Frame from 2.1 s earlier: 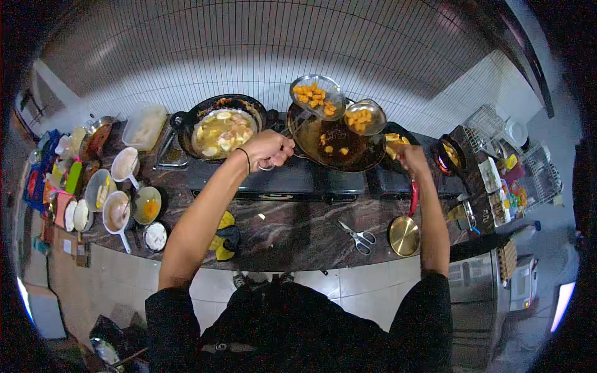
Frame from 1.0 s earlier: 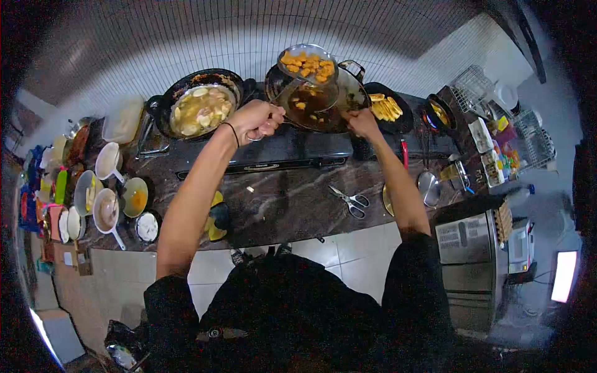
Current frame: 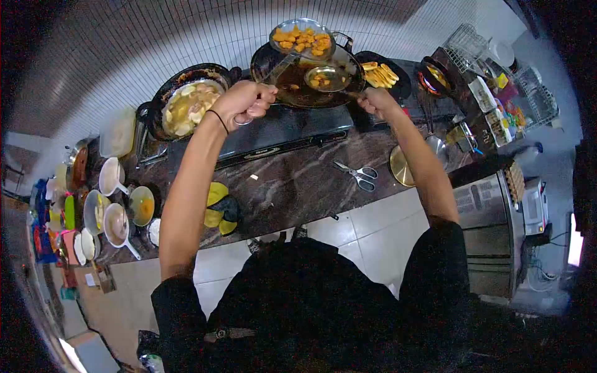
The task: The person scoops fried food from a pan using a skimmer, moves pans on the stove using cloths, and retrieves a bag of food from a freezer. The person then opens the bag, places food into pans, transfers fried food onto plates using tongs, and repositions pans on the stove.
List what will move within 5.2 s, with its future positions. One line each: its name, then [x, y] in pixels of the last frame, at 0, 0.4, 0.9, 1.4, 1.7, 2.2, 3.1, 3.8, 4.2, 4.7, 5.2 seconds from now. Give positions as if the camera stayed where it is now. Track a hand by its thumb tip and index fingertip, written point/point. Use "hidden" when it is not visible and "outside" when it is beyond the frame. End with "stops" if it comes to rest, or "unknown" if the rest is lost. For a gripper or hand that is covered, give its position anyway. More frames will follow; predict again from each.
large wire skimmer: [302, 41] [294, 39] [278, 42] [309, 56] [310, 51] [296, 55] [95, 87] [53, 277] outside outside outside
small wooden-handled skimmer: [327, 79] [314, 79] [327, 65] [306, 33] [302, 12] [324, 19] [156, 123] [155, 134] stops
batch of fried nuggets: [302, 41] [290, 35] [276, 39] [310, 57] [306, 53] [259, 76] [47, 172] [55, 289] outside outside outside
left hand: [273, 92]/[268, 94] [265, 92]/[260, 94] [250, 98]/[250, 101] [290, 105]/[287, 106] [297, 103]/[295, 103] [288, 98]/[284, 100] [84, 131]/[85, 132] [88, 312]/[91, 312] outside outside outside
right hand: [363, 93]/[360, 99] [352, 92]/[359, 100] [372, 84]/[371, 90] [354, 66]/[355, 49] [367, 74]/[367, 61] [371, 77]/[371, 69] [141, 156]/[139, 158] [176, 271]/[182, 274] [194, 298]/[200, 298] [179, 346]/[184, 344] [169, 349]/[174, 347]

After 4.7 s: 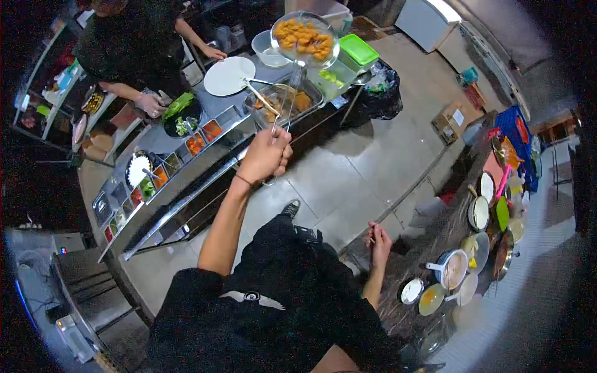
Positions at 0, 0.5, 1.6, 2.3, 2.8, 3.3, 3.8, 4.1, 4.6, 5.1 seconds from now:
large wire skimmer: [304, 39] [278, 75] [312, 79] [449, 65] [501, 317] [440, 355] [440, 355] hidden hidden hidden
batch of fried nuggets: [303, 38] [270, 76] [296, 91] stops
yellow and grey cloth: [376, 340] [376, 340] [376, 340] [376, 340] [376, 340] [376, 340] [344, 331] [329, 365] outside outside
yellow and grey cloth: [363, 331] [363, 331] [363, 331] [363, 331] [363, 331] [362, 332] [331, 340] [321, 348] outside outside
left hand: [292, 135]/[288, 142] [293, 152]/[291, 154] [327, 142]/[310, 130] [396, 159]/[385, 150] [466, 308]/[466, 305] [412, 340]/[419, 340] [354, 336]/[356, 340] outside outside outside
right hand: [378, 227]/[371, 225] [389, 206]/[383, 206] [411, 234]/[405, 232] [401, 232]/[397, 229] [390, 310]/[388, 307] [356, 345]/[357, 350] [330, 357]/[334, 361] [320, 366]/[322, 366] outside outside

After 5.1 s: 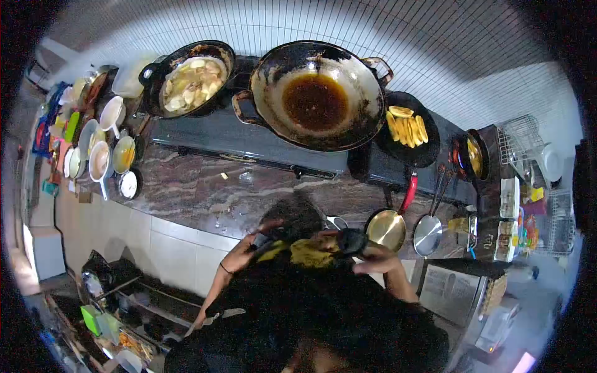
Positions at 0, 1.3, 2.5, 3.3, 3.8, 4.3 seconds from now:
yellow and grey cloth: [269, 250] [231, 127] [194, 151] [143, 329] [172, 283] [177, 256]
yellow and grey cloth: [324, 249] [388, 68] [388, 88] [254, 269] [232, 233] [260, 245]
worn steel wok with oil: [317, 95] [315, 94] [293, 129] [196, 309] [201, 259] [205, 242]
left hand: [270, 251]/[274, 235] [235, 119]/[223, 109] [201, 156]/[171, 171] [146, 331]/[141, 331] [174, 283]/[166, 287] [180, 257]/[173, 259]
right hand: [343, 261]/[333, 245] [388, 59]/[388, 60] [390, 81]/[387, 87] [248, 277]/[253, 267] [229, 234]/[231, 230] [231, 220]/[233, 216]

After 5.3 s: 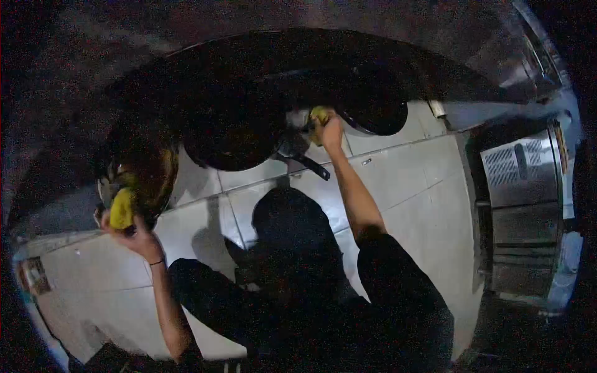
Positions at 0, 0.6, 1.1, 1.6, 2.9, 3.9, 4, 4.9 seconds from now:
yellow and grey cloth: [122, 207] [300, 101] [306, 89] [303, 95] [350, 68] hidden hidden hidden
yellow and grey cloth: [319, 122] [424, 113] [411, 97] [406, 99] [490, 157] hidden hidden hidden
black enamel wok: [369, 103] [369, 103] [356, 101] [354, 102] [425, 128] hidden hidden hidden
left hand: [130, 201]/[110, 199] [329, 90]/[327, 87] [332, 79]/[329, 82] [330, 82]/[328, 88] [376, 8]/[369, 27] unknown
right hand: [312, 112]/[318, 108] [436, 110]/[434, 108] [413, 83]/[415, 82] [409, 88]/[409, 85] [511, 139]/[499, 143] unknown

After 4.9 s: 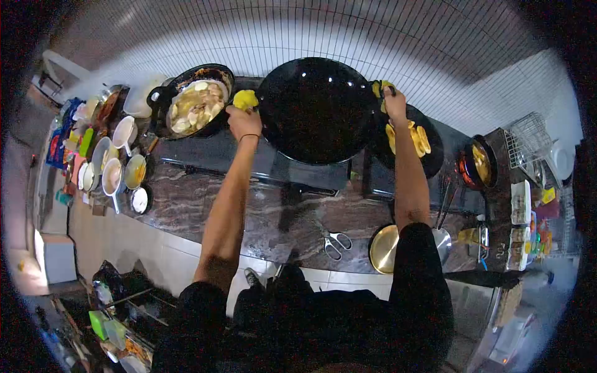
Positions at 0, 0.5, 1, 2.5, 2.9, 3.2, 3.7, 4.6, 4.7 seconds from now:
yellow and grey cloth: [245, 101] [231, 102] [264, 201] stops
yellow and grey cloth: [382, 92] [404, 101] [291, 231] stops
left hand: [251, 109]/[236, 109] [234, 116]/[219, 116] [229, 247]/[216, 236] [105, 276]/[108, 277] [67, 236]/[70, 237] [61, 233]/[63, 233] [69, 259]/[70, 260] [43, 255]/[43, 259] [44, 256]/[43, 259]
right hand: [385, 85]/[386, 87] [401, 101]/[405, 99] [304, 194]/[299, 194] [102, 224]/[106, 223] [92, 218]/[95, 225] [80, 213]/[82, 216] [49, 217]/[50, 217] [47, 256]/[46, 256] [49, 258]/[49, 257]

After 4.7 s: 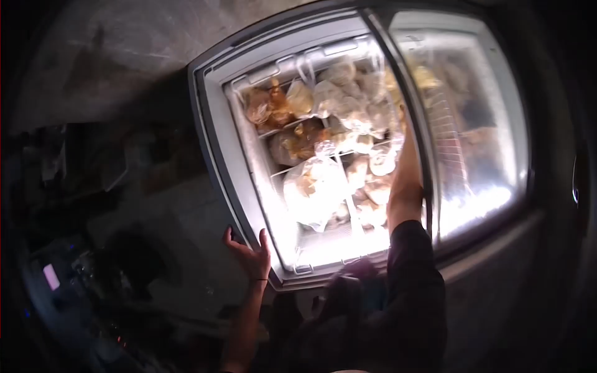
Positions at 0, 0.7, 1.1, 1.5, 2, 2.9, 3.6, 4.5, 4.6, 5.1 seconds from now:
clear plastic bag of food: hidden [388, 134] [156, 323] [134, 328] [131, 343] [110, 333] [99, 330] [101, 335] [101, 336] [105, 338]
left hand: [264, 232]/[230, 229] [233, 255]/[223, 244] [158, 337]/[154, 316] [130, 326]/[134, 321] [130, 340]/[132, 341] [109, 333]/[109, 332] [99, 329]/[100, 330] [101, 335]/[102, 336] stops
right hand: [399, 95]/[408, 93] [370, 128]/[388, 116] [159, 327]/[157, 314] [133, 330]/[128, 325] [129, 346]/[129, 344] [109, 334]/[107, 332] [98, 330]/[97, 328] [99, 334]/[98, 334] [99, 334]/[98, 334] [121, 333]/[122, 333]

